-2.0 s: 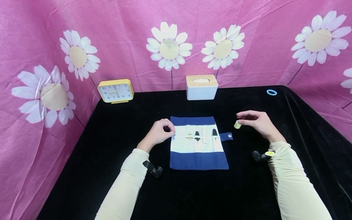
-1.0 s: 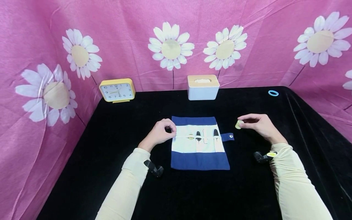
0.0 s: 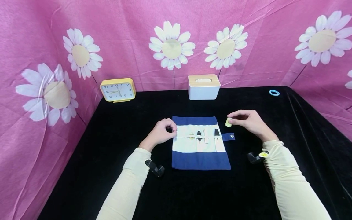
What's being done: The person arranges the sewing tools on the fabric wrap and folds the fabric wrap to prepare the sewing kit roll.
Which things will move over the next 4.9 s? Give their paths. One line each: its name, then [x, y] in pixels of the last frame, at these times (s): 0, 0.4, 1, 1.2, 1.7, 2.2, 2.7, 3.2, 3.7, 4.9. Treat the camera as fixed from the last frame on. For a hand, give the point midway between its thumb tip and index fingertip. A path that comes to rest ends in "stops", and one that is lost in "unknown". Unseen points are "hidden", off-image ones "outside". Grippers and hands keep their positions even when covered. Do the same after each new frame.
small yellow thimble: [229, 123] [220, 124] [212, 124] [209, 125] [197, 130] [187, 129] [184, 130] stops
right hand: [233, 119] [223, 121] [215, 120] [212, 121] [199, 127] [189, 125] stops

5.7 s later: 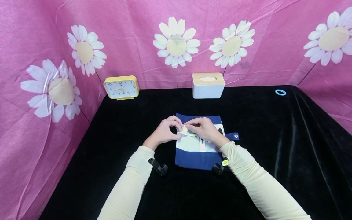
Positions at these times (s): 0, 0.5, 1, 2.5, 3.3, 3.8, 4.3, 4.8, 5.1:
left hand: [184, 135] [184, 135] [185, 135] [184, 136] [184, 135] [181, 129] [179, 118] stops
right hand: [189, 126] [189, 127] [189, 128] [188, 131] [188, 131] [190, 126] [200, 117] [225, 141] [233, 154]

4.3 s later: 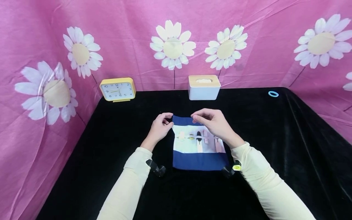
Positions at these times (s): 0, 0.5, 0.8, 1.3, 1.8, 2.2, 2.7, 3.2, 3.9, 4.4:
small yellow thimble: [182, 136] [182, 136] [182, 136] [182, 136] [182, 136] [182, 136] [182, 136] [181, 140] [181, 141] [185, 146]
left hand: [176, 119] [177, 120] [177, 120] [177, 120] [178, 120] [178, 119] [177, 118] [174, 120] [171, 123] [172, 132]
right hand: [197, 117] [222, 140] [229, 154] [229, 161] [230, 164] [230, 163] [230, 161] [232, 157] [233, 150] [236, 146]

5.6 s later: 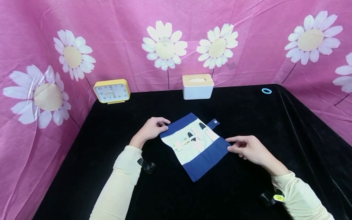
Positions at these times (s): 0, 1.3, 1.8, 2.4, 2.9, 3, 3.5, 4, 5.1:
small yellow thimble: [178, 146] [187, 152] [190, 149] [190, 150] [190, 150] [190, 150] [190, 150] [191, 150] [193, 152]
left hand: [172, 126] [171, 135] [170, 141] [168, 146] [166, 147] [168, 148] [170, 154] [170, 152] [174, 157]
right hand: [232, 146] [224, 121] [218, 115] [219, 122] [219, 145] [220, 149] [224, 154] [226, 153] [234, 156]

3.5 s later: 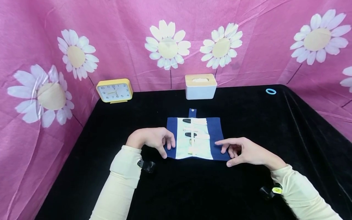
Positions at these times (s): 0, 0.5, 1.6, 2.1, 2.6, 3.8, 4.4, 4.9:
left hand: [172, 154] [172, 152] [175, 157] [175, 151] [174, 146] [173, 144] [179, 144] [183, 146]
right hand: [226, 155] [229, 154] [237, 158] [233, 150] [231, 143] [229, 141] stops

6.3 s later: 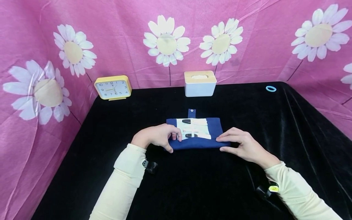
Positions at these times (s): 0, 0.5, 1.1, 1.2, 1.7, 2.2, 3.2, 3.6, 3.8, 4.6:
navy and white fabric sewing wrap: [195, 135] [195, 134] [197, 138] [197, 140] [198, 150] [198, 149] [198, 147] stops
left hand: [180, 148] [179, 145] [179, 145] [179, 146] [179, 154] [179, 147] [178, 139] stops
right hand: [224, 148] [224, 145] [227, 146] [228, 147] [231, 154] [229, 146] [226, 140] [226, 139] [225, 139] [219, 133]

